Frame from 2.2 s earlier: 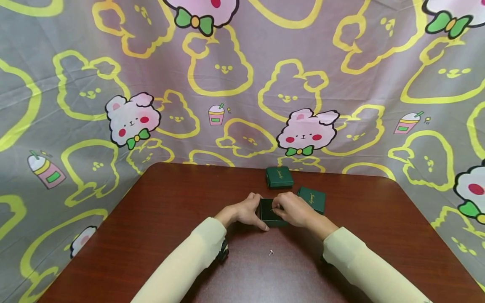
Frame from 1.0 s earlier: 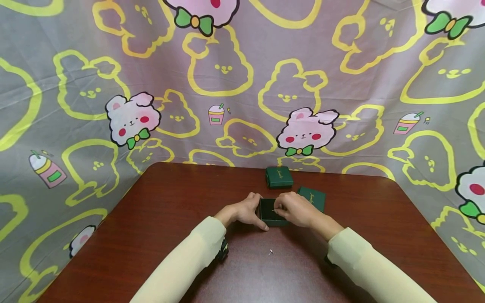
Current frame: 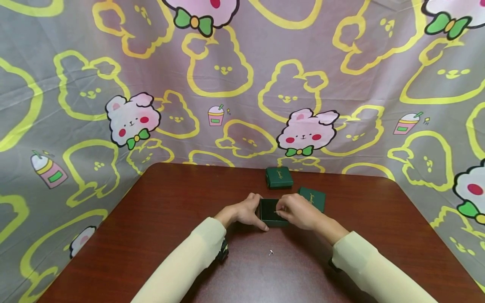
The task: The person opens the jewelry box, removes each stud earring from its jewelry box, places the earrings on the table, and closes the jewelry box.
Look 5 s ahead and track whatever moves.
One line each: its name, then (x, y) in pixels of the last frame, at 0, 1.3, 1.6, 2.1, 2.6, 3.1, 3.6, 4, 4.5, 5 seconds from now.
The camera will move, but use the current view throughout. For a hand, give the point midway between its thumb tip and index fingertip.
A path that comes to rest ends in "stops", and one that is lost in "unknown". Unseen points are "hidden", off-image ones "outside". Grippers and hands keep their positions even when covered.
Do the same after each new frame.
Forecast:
small silver stud earring: (276, 212) (276, 215) (276, 215) (277, 217) (277, 219) (275, 223) (273, 228) (273, 230) (273, 238) (272, 245)
right hand: (277, 214) (277, 217) (278, 217) (278, 219) (279, 222) (277, 226) (276, 230) (275, 233) (275, 241) (274, 248)

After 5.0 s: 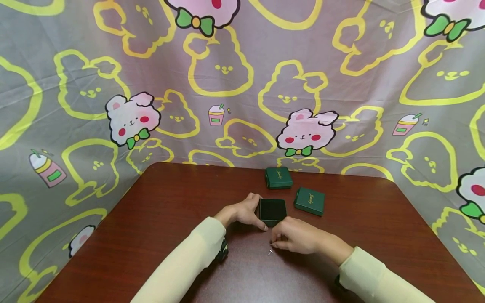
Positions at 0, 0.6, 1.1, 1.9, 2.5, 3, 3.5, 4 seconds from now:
right hand: (273, 248) (273, 251) (275, 246) (278, 232) (282, 224) (285, 216) (291, 215) (295, 209)

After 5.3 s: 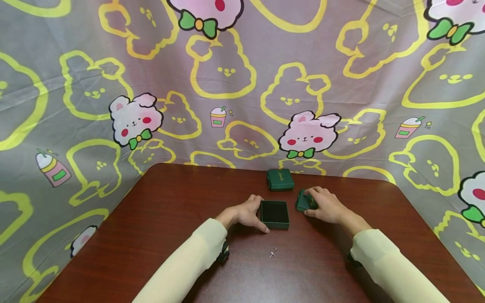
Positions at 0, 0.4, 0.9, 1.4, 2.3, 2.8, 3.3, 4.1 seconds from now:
green jewelry box base: (274, 215) (274, 214) (274, 214) (274, 214) (274, 215) (274, 216) (271, 220) (271, 225)
green jewelry box lid with gold lettering: (308, 200) (308, 200) (307, 201) (305, 199) (298, 198) (289, 201) (280, 203) (271, 210)
right hand: (304, 203) (304, 203) (306, 202) (304, 201) (297, 199) (288, 202) (279, 204) (270, 211)

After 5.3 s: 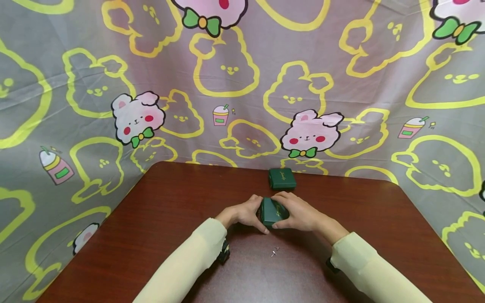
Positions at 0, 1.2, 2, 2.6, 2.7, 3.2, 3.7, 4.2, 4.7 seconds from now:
green jewelry box base: (271, 225) (270, 225) (272, 226) (274, 226) (273, 227) (273, 226) (280, 217) (293, 203) (307, 196)
green jewelry box lid with gold lettering: (274, 211) (273, 213) (274, 214) (275, 214) (275, 214) (275, 214) (282, 204) (296, 192) (310, 187)
right hand: (271, 212) (271, 215) (271, 216) (273, 217) (273, 217) (273, 217) (280, 207) (295, 193) (310, 188)

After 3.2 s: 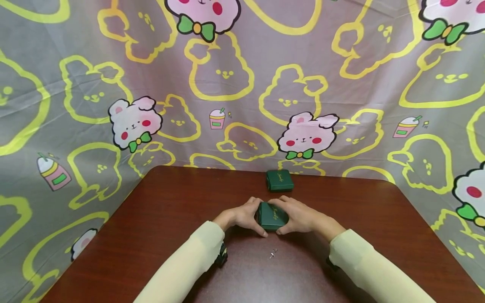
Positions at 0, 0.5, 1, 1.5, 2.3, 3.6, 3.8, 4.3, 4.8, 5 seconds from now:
green jewelry box base: (271, 227) (277, 218) (290, 204) (304, 197) stops
green jewelry box lid with gold lettering: (273, 215) (277, 205) (292, 194) (308, 188) (304, 192) (311, 187) stops
left hand: (267, 221) (267, 221) (267, 222) (267, 222) (267, 223) (268, 202) (268, 191) (275, 179) (280, 179) (279, 179)
right hand: (271, 218) (278, 208) (292, 194) (307, 188) (302, 193) (310, 202) (307, 204) (300, 192) stops

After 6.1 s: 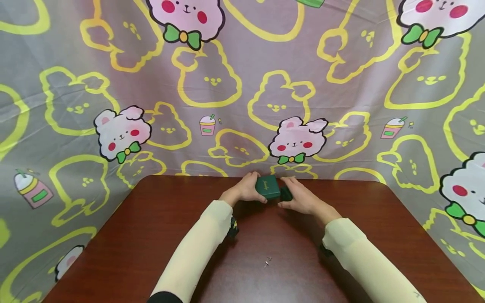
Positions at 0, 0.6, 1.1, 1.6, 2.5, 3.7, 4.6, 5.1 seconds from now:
green jewelry box with gold lettering: (268, 188) (270, 191) (269, 194) (270, 201) (267, 222) (263, 228) stops
left hand: (264, 190) (265, 193) (263, 196) (263, 202) (260, 223) (254, 235) stops
right hand: (279, 191) (274, 191) (274, 195) (276, 200) (272, 222) (265, 226) (260, 228) (260, 228)

